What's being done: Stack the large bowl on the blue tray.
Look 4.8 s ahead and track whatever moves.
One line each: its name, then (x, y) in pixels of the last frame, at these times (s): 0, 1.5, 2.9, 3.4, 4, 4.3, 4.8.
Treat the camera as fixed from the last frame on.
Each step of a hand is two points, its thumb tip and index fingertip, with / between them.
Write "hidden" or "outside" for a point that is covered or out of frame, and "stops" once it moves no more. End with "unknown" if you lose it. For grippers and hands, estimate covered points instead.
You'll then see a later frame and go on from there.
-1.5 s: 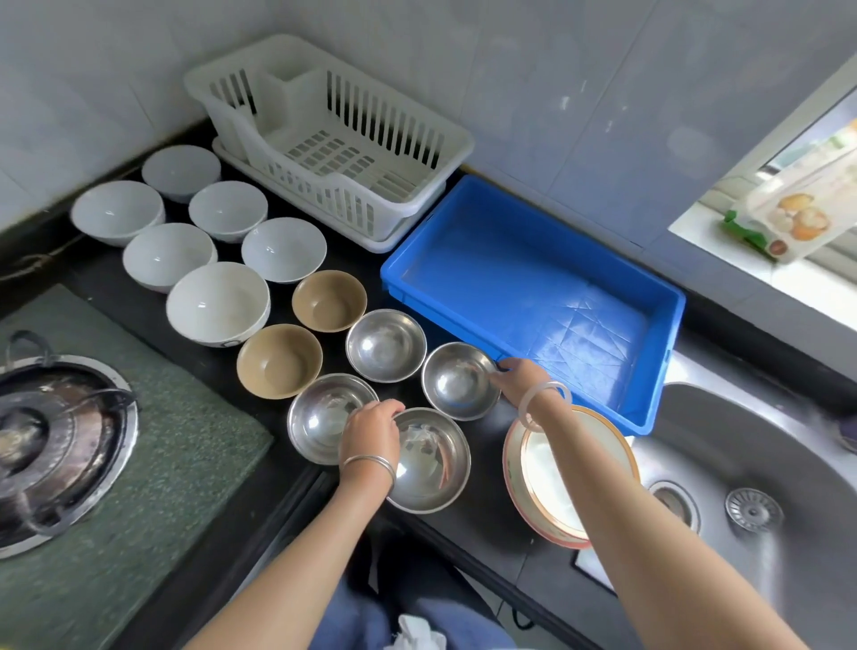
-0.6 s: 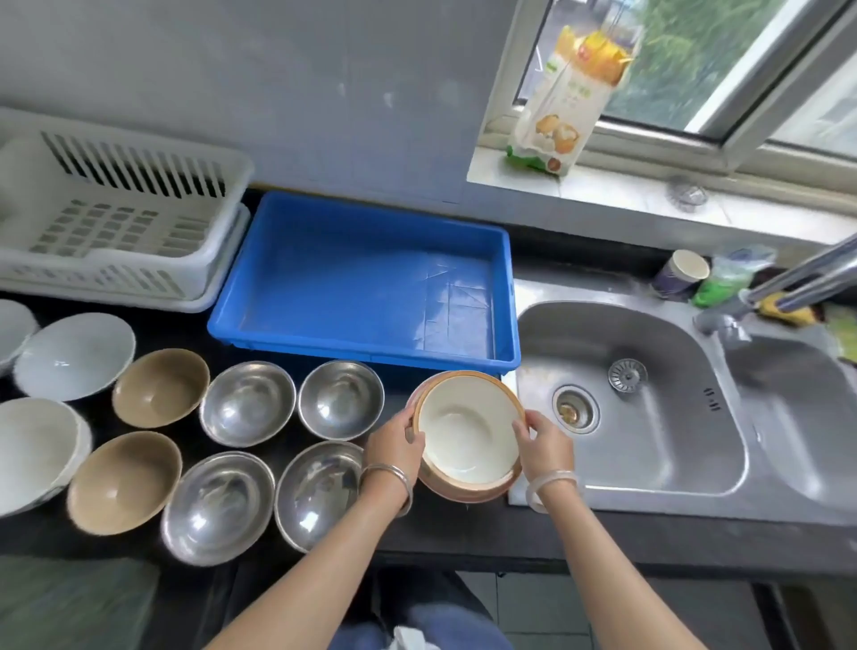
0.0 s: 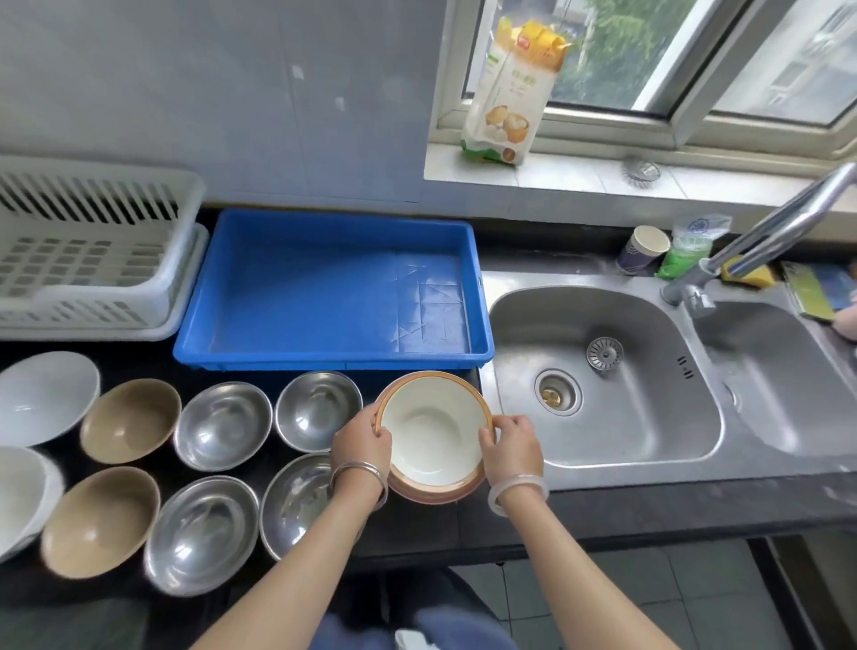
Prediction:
white bowl with orange rim: (434, 432) (543, 463) stops
pink-rimmed elephant bowl: (431, 445) (431, 445) (431, 437) (427, 427) (358, 328) (305, 290) (289, 292)
left hand: (376, 430)/(392, 408) (508, 434)/(511, 426) (383, 438)/(383, 412) (362, 419)/(372, 402) (291, 337)/(293, 334) (239, 302)/(256, 295) (232, 302)/(249, 293)
right hand: (487, 423)/(484, 428) (609, 476)/(599, 475) (473, 396)/(470, 394) (469, 386)/(470, 394) (418, 309)/(414, 318) (362, 284)/(360, 289) (343, 296)/(336, 296)

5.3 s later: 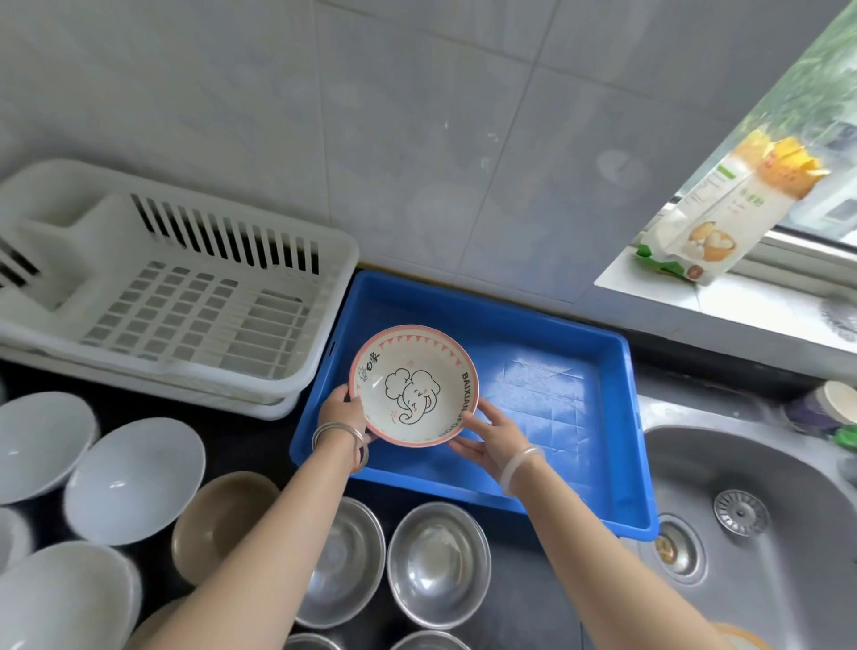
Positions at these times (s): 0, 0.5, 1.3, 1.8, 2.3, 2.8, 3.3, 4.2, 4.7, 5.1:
white bowl with orange rim: (739, 638) (739, 638) (739, 638) (739, 638) outside (700, 622) (509, 429) (410, 336) stops
pink-rimmed elephant bowl: (414, 386) (405, 350) (408, 345) (409, 353) stops
left hand: (359, 402)/(368, 386) (353, 369)/(365, 368) (386, 388)/(387, 376) (627, 612)/(611, 574) outside (636, 602)/(638, 580) (446, 425)/(452, 434) (364, 348)/(366, 335) (369, 354)/(363, 335) (385, 441)/(377, 418)
right hand: (459, 414)/(460, 395) (446, 382)/(450, 367) (468, 379)/(459, 375) (690, 588)/(677, 561) outside outside/(758, 603) (570, 433)/(559, 413) (464, 341)/(451, 337) (459, 340)/(455, 331) (487, 401)/(476, 390)

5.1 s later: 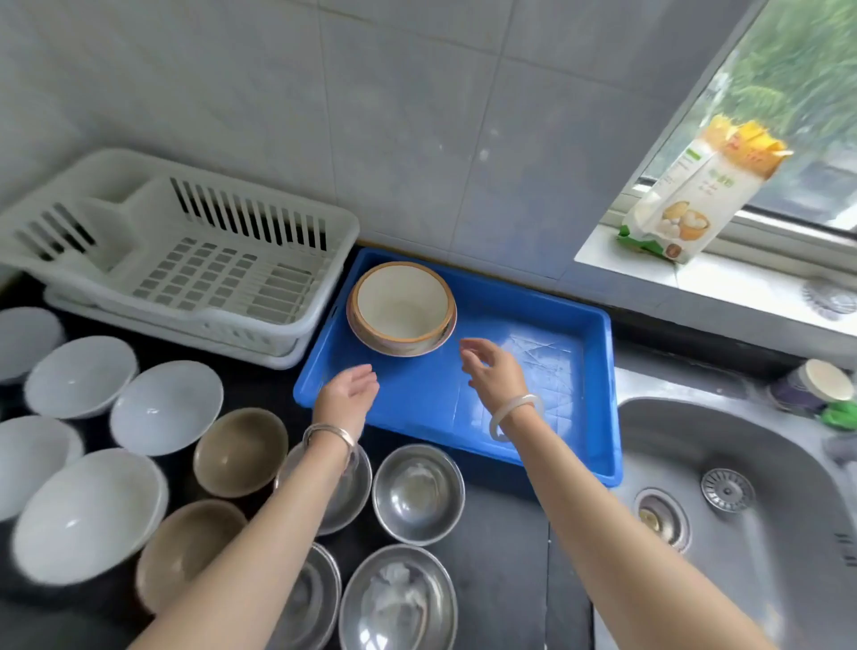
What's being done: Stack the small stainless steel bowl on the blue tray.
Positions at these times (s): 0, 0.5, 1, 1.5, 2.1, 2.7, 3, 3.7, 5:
small stainless steel bowl: (418, 493) (418, 493) (442, 500) (471, 534) (455, 571) (450, 559) (463, 494) (500, 374) (496, 322)
small stainless steel bowl: (398, 604) (398, 604) (398, 610) (446, 576) (445, 565) (447, 561) (461, 496) (499, 378) (495, 326)
left hand: (373, 385)/(369, 368) (369, 561)/(375, 532) (365, 555)/(384, 543) (407, 538)/(411, 521) (400, 557)/(404, 532) (401, 553)/(402, 528) (411, 479)/(415, 464) (460, 370)/(466, 360) (466, 332)/(470, 332)
right hand: (464, 354)/(457, 346) (464, 509)/(462, 499) (486, 517)/(481, 528) (518, 537)/(514, 554) (500, 563)/(506, 575) (488, 550)/(484, 533) (504, 486)/(497, 477) (535, 371)/(528, 372) (522, 336)/(523, 334)

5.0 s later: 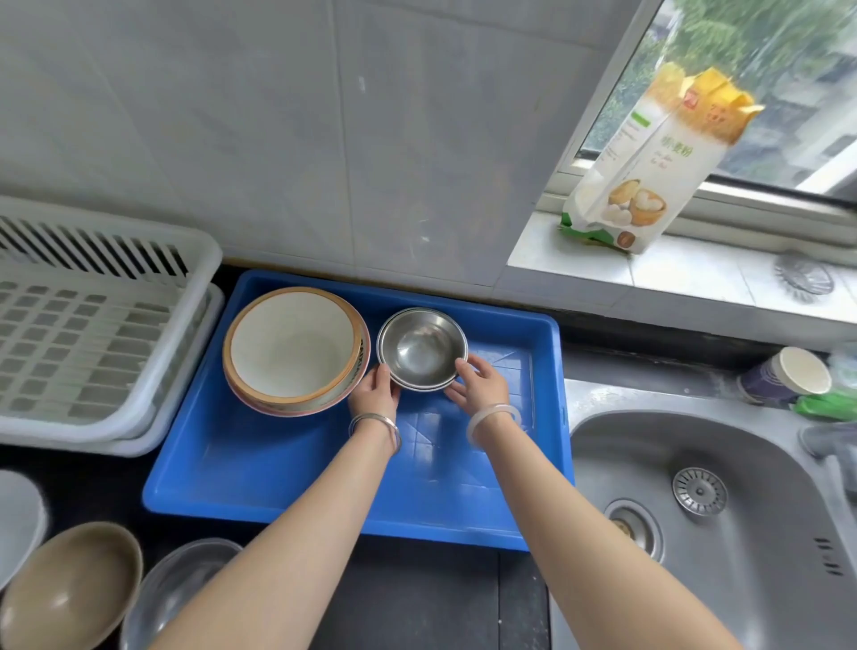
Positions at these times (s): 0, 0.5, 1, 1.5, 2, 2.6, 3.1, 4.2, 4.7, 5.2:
small stainless steel bowl: (181, 594) (181, 594) (181, 594) (203, 599) outside outside outside (416, 360) (427, 341) (425, 343)
small stainless steel bowl: outside outside outside outside outside outside outside (416, 364) (427, 347) (425, 348)
left hand: (385, 367)/(393, 362) (384, 387)/(386, 380) outside/(220, 620) outside outside outside outside (369, 370)/(373, 351) (390, 356)/(388, 344) (398, 363)/(380, 336)
right hand: (456, 362)/(459, 355) (467, 373)/(458, 371) (313, 580)/(300, 581) (257, 608)/(256, 591) (280, 632)/(265, 641) outside outside/(278, 639) (459, 357)/(450, 356) (466, 347)/(456, 345) (462, 350)/(458, 342)

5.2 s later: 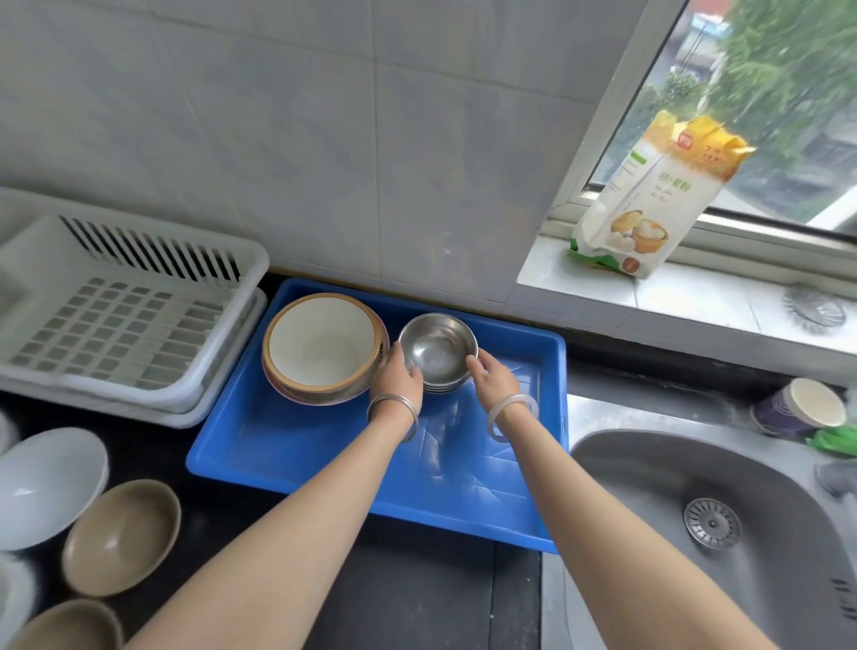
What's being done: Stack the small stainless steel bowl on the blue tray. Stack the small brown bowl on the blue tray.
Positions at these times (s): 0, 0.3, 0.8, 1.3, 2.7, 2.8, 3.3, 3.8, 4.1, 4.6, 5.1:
small brown bowl: (122, 536) (122, 536) (122, 536) (118, 539) outside (114, 638) (304, 471) (485, 431) (493, 416) (510, 384) (512, 367)
small brown bowl: (67, 629) (67, 629) (67, 629) outside (139, 631) (149, 615) hidden hidden hidden hidden hidden
left hand: (412, 364)/(398, 340) (394, 397)/(386, 376) (135, 644)/(116, 608) outside outside outside (262, 492)/(265, 480) (456, 445)/(454, 424) (465, 430)/(472, 423) (487, 403)/(495, 387) (492, 392)/(498, 375)
right hand: (471, 357)/(469, 351) (468, 383)/(466, 377) (252, 538)/(243, 540) (156, 548)/(182, 508) (159, 612)/(164, 580) (168, 598)/(170, 568) (359, 467)/(352, 454) (508, 467)/(515, 440) (503, 454)/(519, 432) (512, 422)/(509, 411) (520, 400)/(519, 386)

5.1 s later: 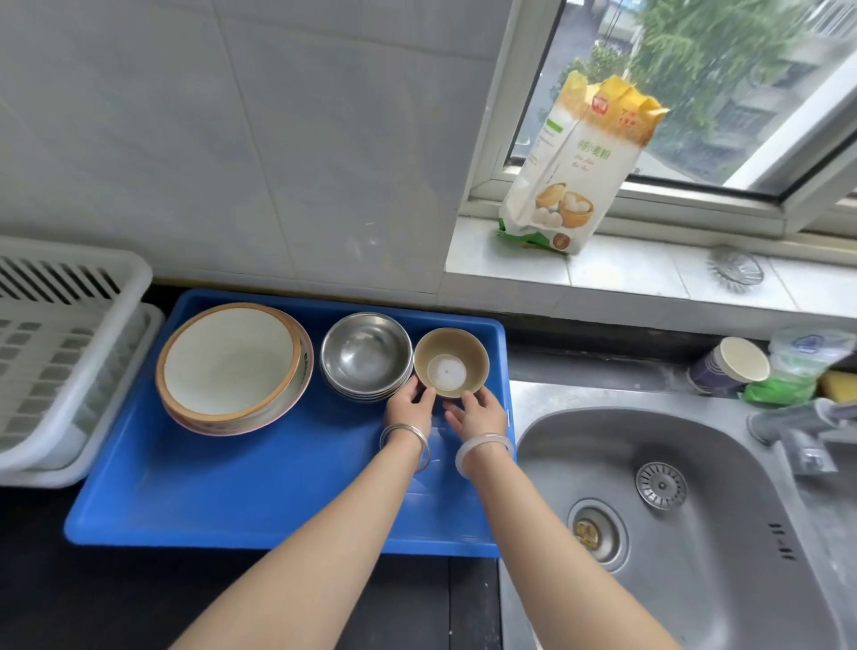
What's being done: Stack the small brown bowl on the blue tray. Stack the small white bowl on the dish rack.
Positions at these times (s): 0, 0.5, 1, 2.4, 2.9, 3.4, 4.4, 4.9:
left hand: (432, 391)/(438, 373) (398, 417)/(399, 401) outside outside outside outside outside outside
right hand: (463, 395)/(462, 380) (461, 410)/(452, 407) (110, 541)/(105, 549) outside outside outside outside outside

